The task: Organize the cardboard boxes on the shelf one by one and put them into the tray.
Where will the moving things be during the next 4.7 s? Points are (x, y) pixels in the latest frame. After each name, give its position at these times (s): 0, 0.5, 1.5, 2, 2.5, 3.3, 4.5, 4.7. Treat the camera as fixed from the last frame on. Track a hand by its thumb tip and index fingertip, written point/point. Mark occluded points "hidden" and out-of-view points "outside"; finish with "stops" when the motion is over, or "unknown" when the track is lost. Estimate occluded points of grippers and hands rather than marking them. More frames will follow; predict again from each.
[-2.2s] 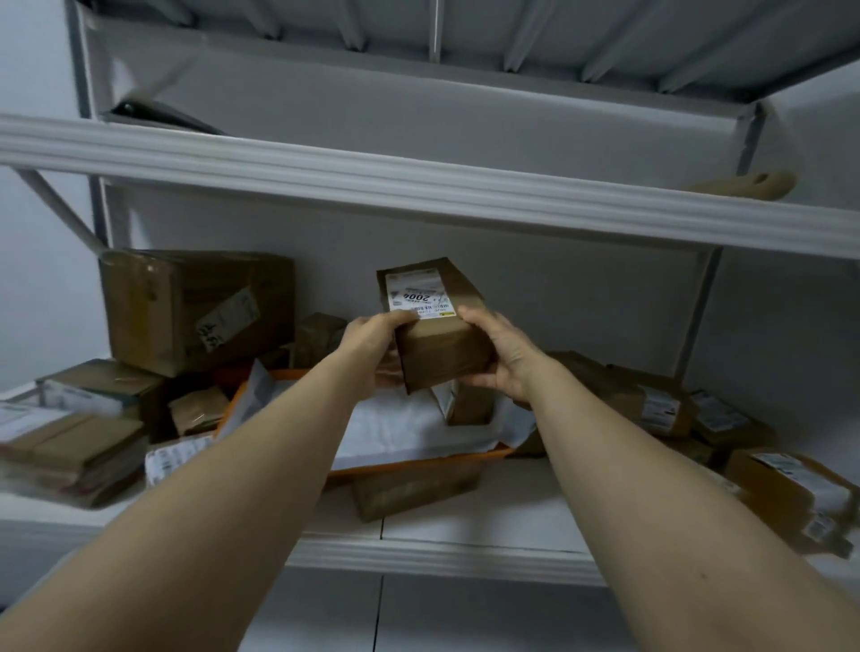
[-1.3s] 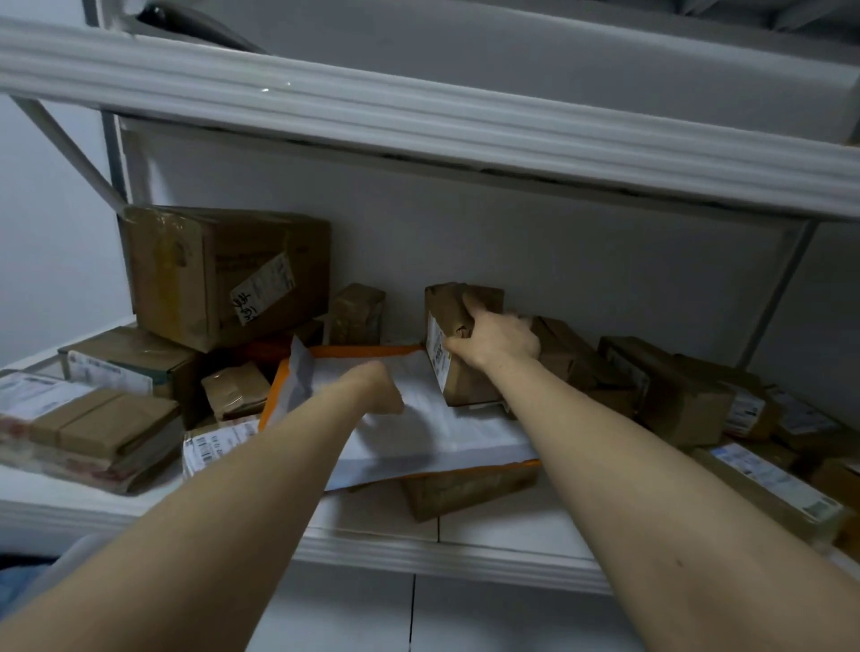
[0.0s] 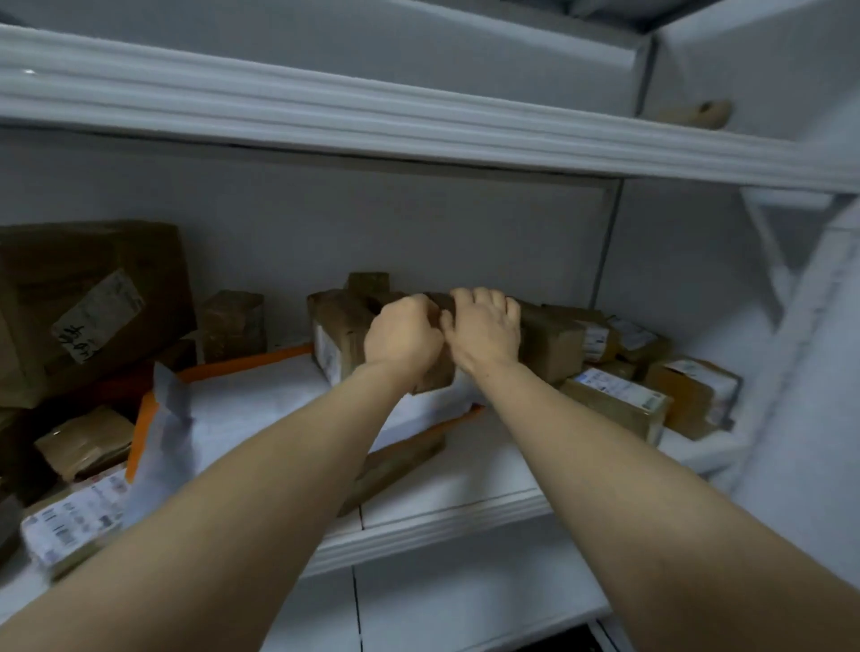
long clear-taped box with blue-and-white label: (618, 403) (618, 403) (655, 413) (726, 419) (720, 437) (816, 482) (855, 516) (840, 524)
left hand: (432, 317)/(437, 316) (575, 389)/(575, 388) (615, 396)/(597, 386) (640, 412)/(631, 416) (707, 427)/(673, 415) (819, 539)/(774, 430) outside/(794, 440) (857, 540)/(822, 455)
right hand: (446, 307)/(455, 293) (599, 399)/(614, 381) (670, 432)/(659, 390) (782, 416)/(757, 438) (807, 464)/(751, 484) outside outside outside/(838, 577)

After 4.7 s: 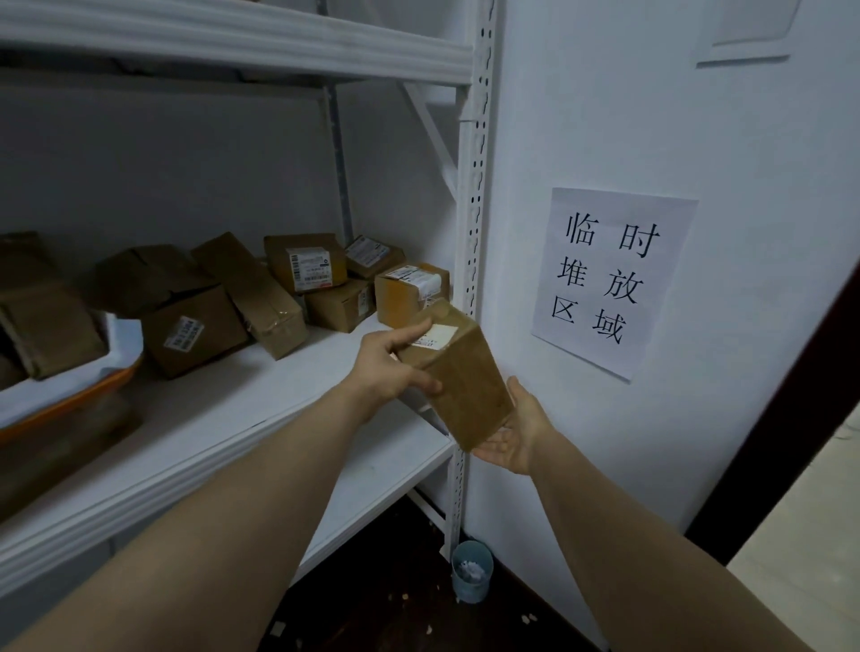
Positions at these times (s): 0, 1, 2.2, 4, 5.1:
long clear-taped box with blue-and-white label: (454, 375) (465, 388) (453, 460) (420, 435) (420, 435)
left hand: (443, 386)/(433, 324) (438, 395)/(426, 373) (410, 453)/(404, 460) (442, 391)/(439, 395) (427, 295)/(377, 266)
right hand: (506, 375)/(479, 413) (466, 411)/(475, 401) (460, 484)/(488, 444) (462, 385)/(460, 371) (438, 299)/(433, 280)

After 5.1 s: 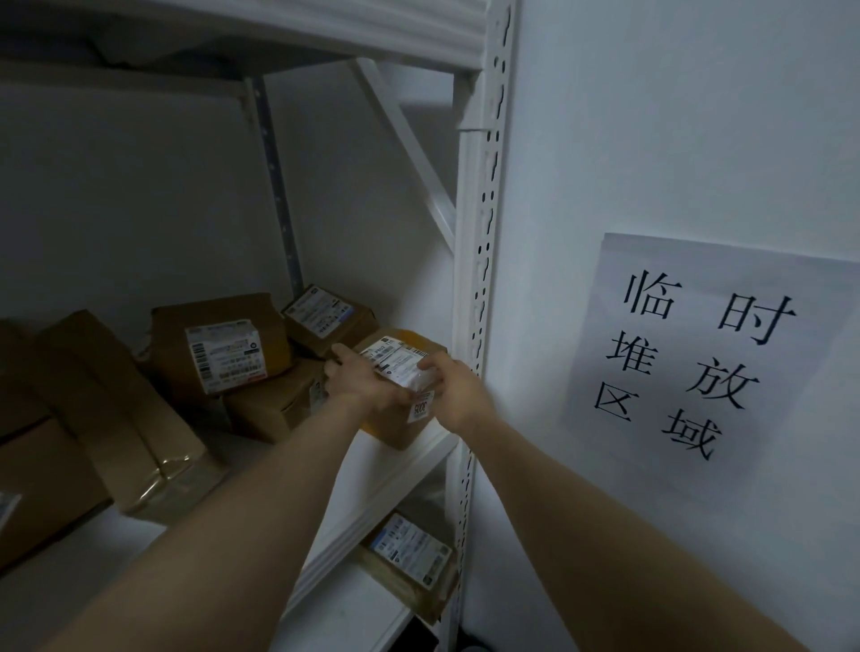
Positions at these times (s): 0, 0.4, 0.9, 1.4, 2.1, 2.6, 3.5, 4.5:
squarish box with orange tape and 3005 sticker: (399, 383) (401, 398) (464, 479) (480, 549) (498, 560) (516, 605) (526, 611) (539, 617)
left hand: (415, 392)/(335, 345) (419, 418)/(361, 345) (469, 538)/(430, 457) (461, 553)/(428, 519) (430, 566)/(440, 553) (582, 640)/(392, 458) (454, 566)/(455, 497) outside/(461, 516)
right hand: (432, 395)/(421, 365) (443, 388)/(447, 372) (525, 433)/(512, 441) (557, 482)/(530, 487) (545, 541)/(533, 510) (568, 529)/(543, 541) (654, 548)/(596, 647) (588, 623)/(567, 608)

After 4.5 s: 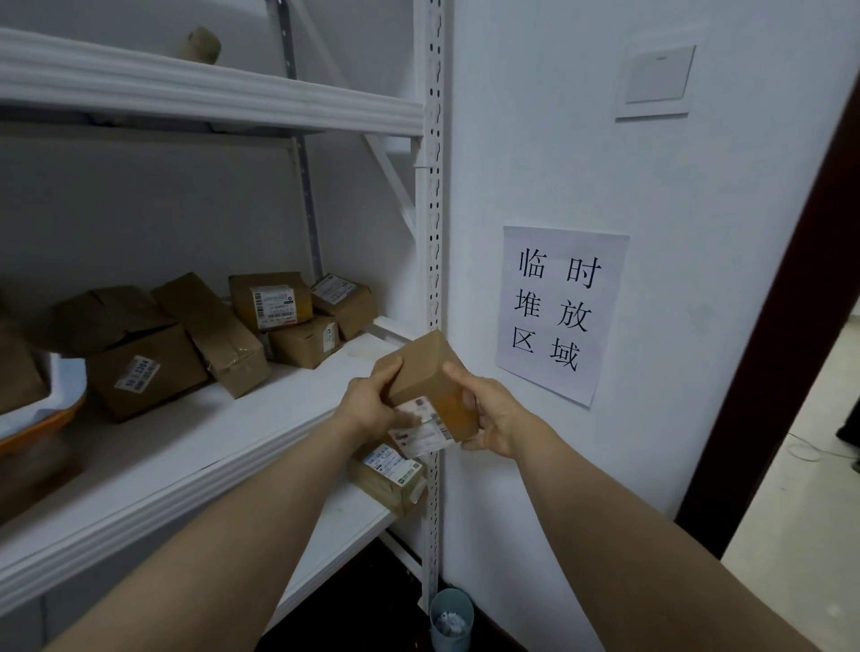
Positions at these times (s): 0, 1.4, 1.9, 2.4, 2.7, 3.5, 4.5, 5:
long clear-taped box with blue-and-white label: (388, 475) (388, 475) (388, 475) (383, 467) (385, 470) (381, 457) stops
squarish box with orange tape and 3005 sticker: (427, 394) (363, 492) (333, 512) (349, 505) (346, 500) (348, 489) stops
left hand: (417, 426)/(396, 355) (364, 466)/(371, 490) (345, 472)/(327, 505) (353, 474)/(342, 499) (343, 478)/(347, 492) (348, 473)/(347, 489) (340, 354)/(347, 357) (266, 272)/(256, 280)
right hand: (436, 371)/(441, 390) (355, 504)/(398, 464) (384, 517)/(387, 499) (392, 494)/(420, 454) (390, 480)/(422, 457) (392, 469)/(402, 456) (369, 377)/(365, 368) (319, 292)/(316, 293)

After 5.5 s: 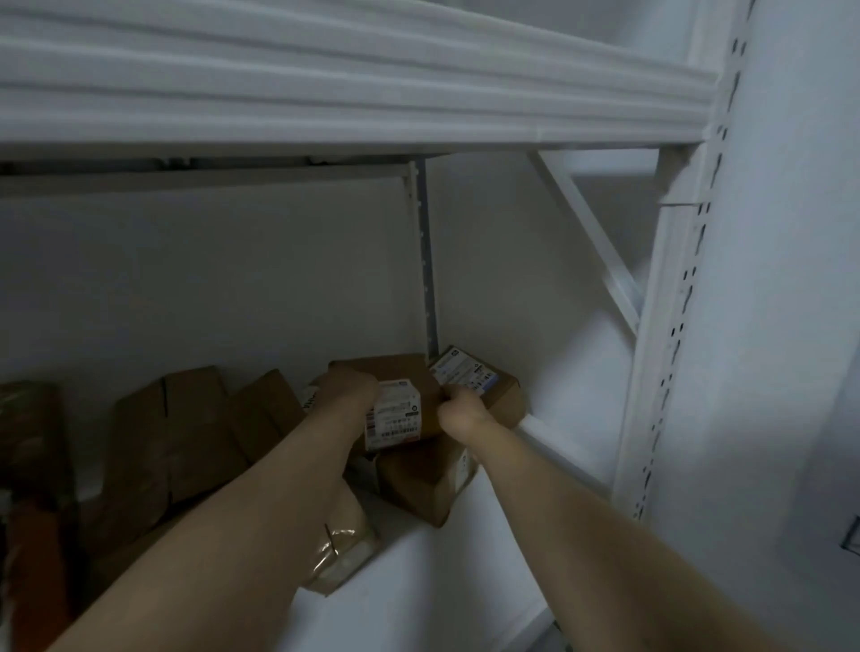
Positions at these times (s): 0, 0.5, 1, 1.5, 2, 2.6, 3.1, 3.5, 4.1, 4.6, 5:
yellow-taped box with red-marked barcode label: (384, 402) (462, 397) (551, 467) (580, 557) (615, 542) (601, 536) (563, 569) (594, 594) (560, 575) (542, 583) (544, 573)
left hand: (356, 377)/(366, 387) (423, 346)/(439, 379) (589, 545)/(520, 473) outside/(568, 606) outside outside outside outside outside outside outside
right hand: (444, 407)/(429, 395) (513, 391)/(530, 368) (655, 533)/(670, 457) outside outside outside outside outside outside outside/(732, 640) outside

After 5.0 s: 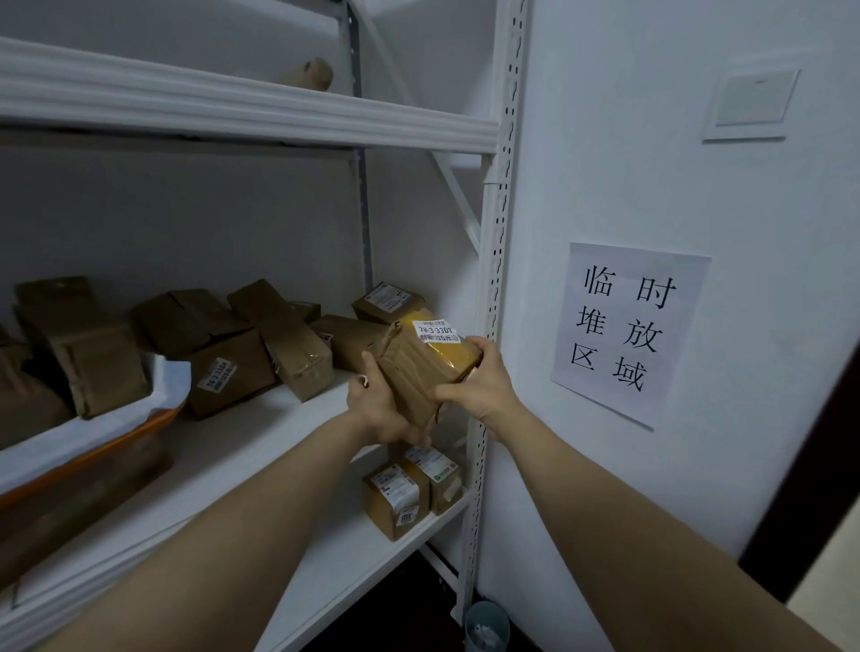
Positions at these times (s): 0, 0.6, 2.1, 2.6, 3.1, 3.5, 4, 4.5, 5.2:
yellow-taped box with red-marked barcode label: (423, 366) (428, 381) (449, 427) (421, 458) (378, 495) (357, 521) (349, 511) (357, 508) (358, 474)
left hand: (431, 438)/(360, 349) (419, 427)/(355, 349) (415, 412)/(403, 382) (375, 456)/(386, 450) (393, 504)/(389, 509) (363, 540)/(358, 537) (355, 540)/(348, 537) (358, 539)/(351, 529) (448, 450)/(454, 453)
right hand: (426, 392)/(467, 337) (447, 362)/(468, 371) (432, 466)/(473, 408) (432, 516)/(463, 453) (387, 566)/(417, 496) (386, 533)/(390, 509) (376, 530)/(372, 516) (368, 538)/(370, 532) (466, 451)/(453, 455)

